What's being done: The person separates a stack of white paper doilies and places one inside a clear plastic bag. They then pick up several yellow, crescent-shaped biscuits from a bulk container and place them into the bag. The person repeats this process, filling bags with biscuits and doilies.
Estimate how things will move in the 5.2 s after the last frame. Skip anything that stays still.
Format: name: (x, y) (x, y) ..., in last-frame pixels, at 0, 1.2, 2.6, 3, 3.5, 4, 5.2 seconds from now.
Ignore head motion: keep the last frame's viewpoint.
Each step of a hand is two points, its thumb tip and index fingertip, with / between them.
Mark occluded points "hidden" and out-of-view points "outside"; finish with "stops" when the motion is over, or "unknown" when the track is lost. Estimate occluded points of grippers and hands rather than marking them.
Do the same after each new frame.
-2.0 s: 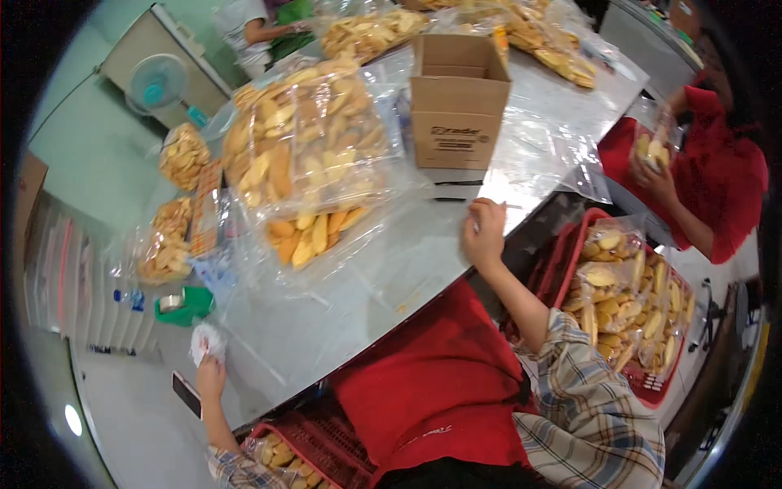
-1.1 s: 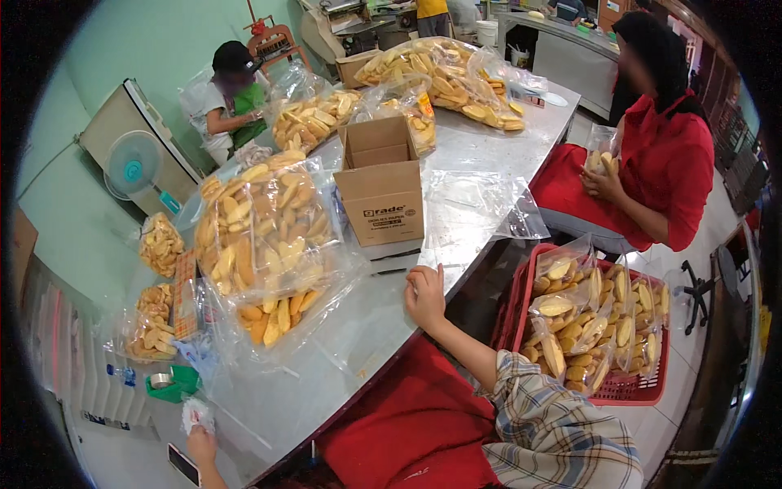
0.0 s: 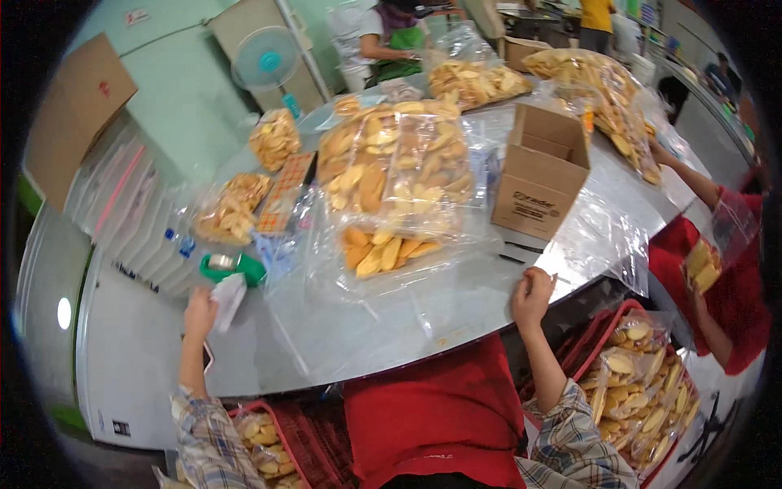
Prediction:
stack of white paper doilies: (227, 301) (357, 361) (401, 397) (401, 395) (388, 383) (393, 387) (396, 394)
left hand: (210, 303)/(207, 295) (338, 383)/(339, 390) (394, 400)/(393, 395) (393, 394)/(392, 392) (337, 389)/(334, 393) (384, 405)/(393, 388) (397, 402)/(396, 399)
right hand: (525, 282)/(527, 276) (402, 401)/(398, 380) (420, 398)/(417, 398) (418, 396)/(420, 396) (450, 371)/(447, 368) (416, 395)/(411, 385) (409, 407)/(408, 395)

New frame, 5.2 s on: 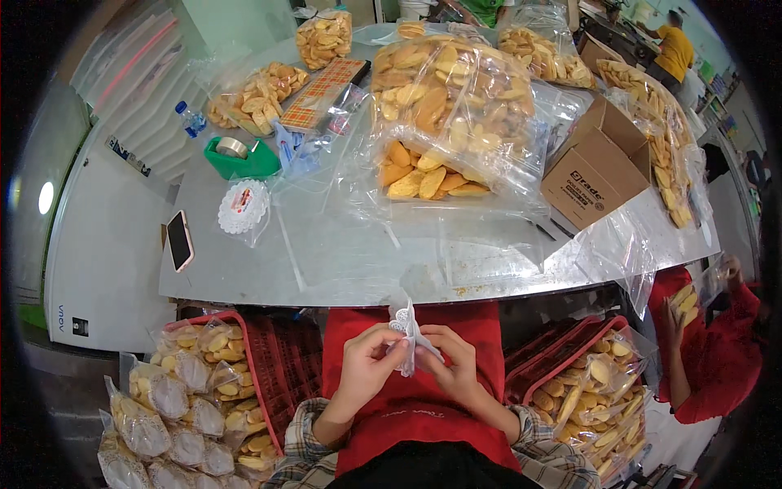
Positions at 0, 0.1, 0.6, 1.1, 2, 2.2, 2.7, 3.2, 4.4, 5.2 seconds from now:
stack of white paper doilies: (407, 336) (408, 334) (409, 339) (406, 327) (408, 331) (409, 331) (363, 323) (409, 326) (360, 318) (411, 333)
left hand: (406, 345)/(406, 341) (409, 348)/(406, 344) (387, 344)/(378, 345) (376, 341)/(390, 334) (405, 345)/(398, 346) (406, 346)/(398, 347) (340, 323)/(332, 305) (402, 342)/(408, 327) (337, 322)/(327, 317) (412, 346)/(412, 337)
right hand: (416, 353)/(420, 340) (419, 352)/(421, 339) (441, 339)/(440, 337) (434, 335)/(433, 325) (418, 350)/(419, 343) (418, 349)/(421, 344) (475, 320)/(476, 313) (421, 345)/(416, 329) (475, 318)/(474, 316) (422, 343)/(423, 336)

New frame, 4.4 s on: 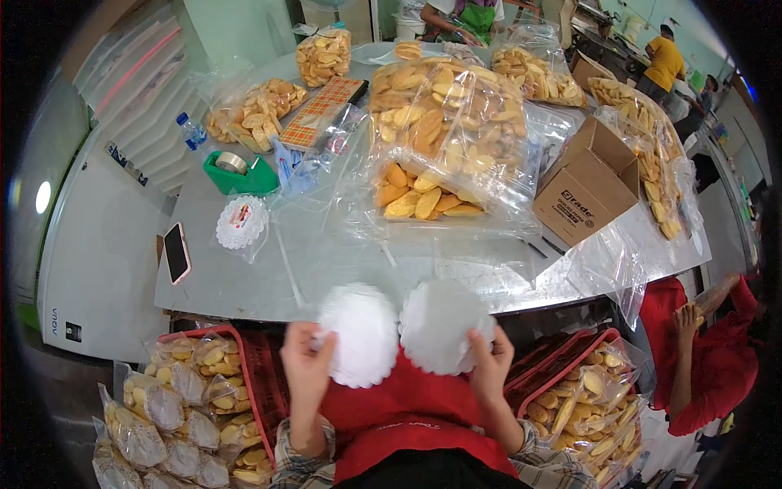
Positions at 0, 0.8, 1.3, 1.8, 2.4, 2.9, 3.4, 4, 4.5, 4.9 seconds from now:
stack of white paper doilies: (359, 334) (409, 348) (405, 351) (404, 349) (400, 355) stops
left hand: (336, 338)/(326, 333) (410, 361)/(410, 352) (404, 360)/(401, 356) (401, 360)/(406, 348) (401, 361)/(403, 354) (407, 363)/(403, 359) (410, 361)/(404, 352) (408, 363)/(405, 352) (402, 360)/(400, 357) (408, 363)/(402, 362)
right hand: (470, 334)/(469, 332) (420, 358)/(420, 351) (418, 359)/(418, 355) (421, 358)/(414, 343) (414, 362)/(414, 345) (411, 371)/(410, 353) (415, 367)/(411, 348) (414, 367)/(411, 352) (414, 366)/(412, 350) (411, 372)/(413, 359)

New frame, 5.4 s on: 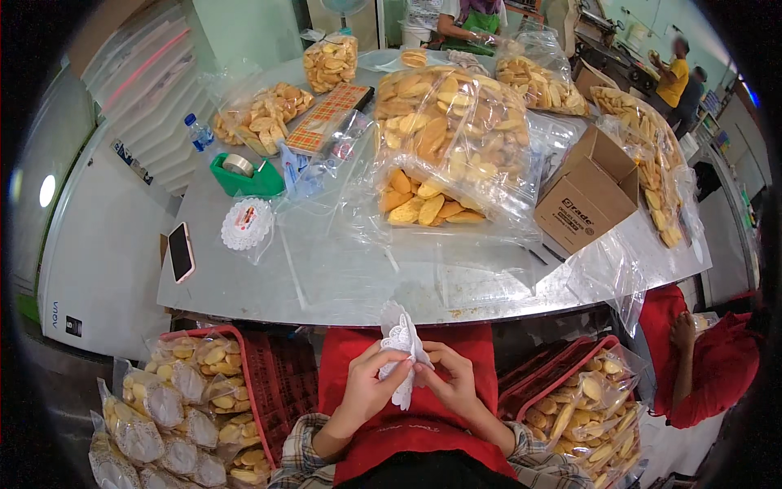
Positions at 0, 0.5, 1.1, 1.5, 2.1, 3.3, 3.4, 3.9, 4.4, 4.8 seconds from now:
stack of white paper doilies: (401, 352) (409, 350) (413, 346) (411, 353) (415, 359) (404, 349) (401, 349) (407, 350) (405, 356) (376, 342)
left hand: (411, 364)/(408, 358) (413, 369)/(413, 358) (414, 371)/(412, 362) (412, 368)/(406, 365) (413, 370)/(405, 367) (400, 369)/(410, 354) (407, 366)/(411, 352) (411, 368)/(408, 358) (392, 360)/(386, 352) (350, 349)/(355, 340)
right hand: (418, 367)/(418, 360) (423, 363)/(424, 358) (423, 364)/(425, 359) (420, 365)/(422, 363) (430, 362)/(426, 360) (423, 365)/(421, 356) (422, 365)/(420, 357) (425, 363)/(424, 359) (433, 361)/(433, 358) (469, 344)/(469, 345)

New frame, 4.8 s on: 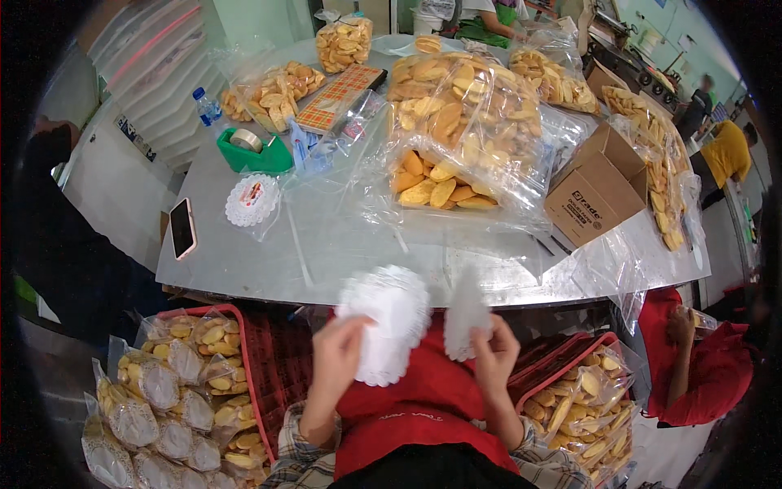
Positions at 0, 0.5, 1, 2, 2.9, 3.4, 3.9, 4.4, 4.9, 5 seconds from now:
stack of white paper doilies: (384, 324) (402, 333) (402, 337) (399, 345) (390, 334) (408, 343) (407, 348) (413, 366) (389, 338) (378, 332)
left hand: (356, 331)/(362, 321) (413, 348)/(413, 337) (413, 351)/(409, 344) (403, 341)/(402, 337) (381, 330)/(372, 339) (406, 346)/(410, 334) (403, 340)/(401, 335) (421, 359)/(413, 361) (371, 328)/(358, 318) (365, 325)/(358, 312)
right hand: (476, 330)/(476, 331) (425, 352)/(424, 344) (421, 354)/(424, 346) (420, 356)/(422, 352) (494, 322)/(493, 332) (431, 347)/(430, 343) (423, 355)/(424, 347) (429, 351)/(431, 345) (517, 317)/(512, 323) (524, 317)/(520, 320)

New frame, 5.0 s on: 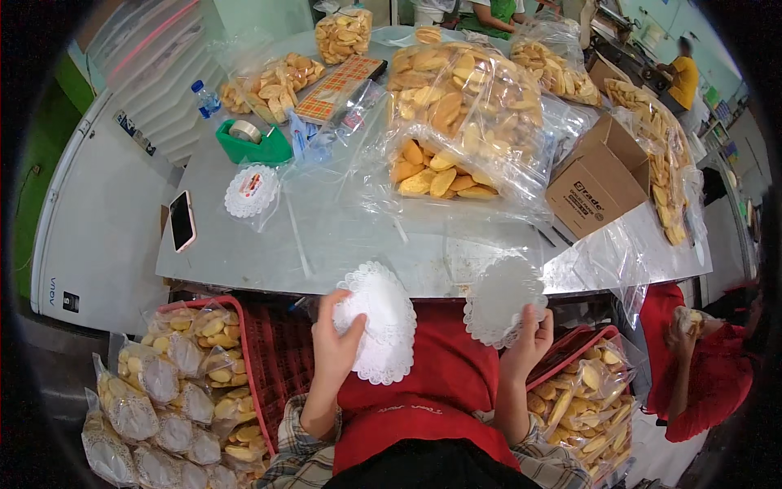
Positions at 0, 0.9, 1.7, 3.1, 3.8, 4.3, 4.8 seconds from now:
stack of white paper doilies: (376, 323) (404, 333) (403, 320) (411, 323) (421, 328) (395, 323) (415, 323)
left hand: (362, 315)/(356, 302) (404, 329)/(397, 332) (406, 337)/(404, 337) (399, 335)/(388, 340) (422, 346)/(411, 347) (378, 329)/(366, 330) (408, 339)/(416, 327)
right hand: (523, 307)/(520, 310) (428, 339)/(427, 330) (421, 347)/(426, 337) (449, 334)/(449, 341) (432, 342)/(436, 336) (494, 324)/(493, 326) (433, 339)/(435, 334)

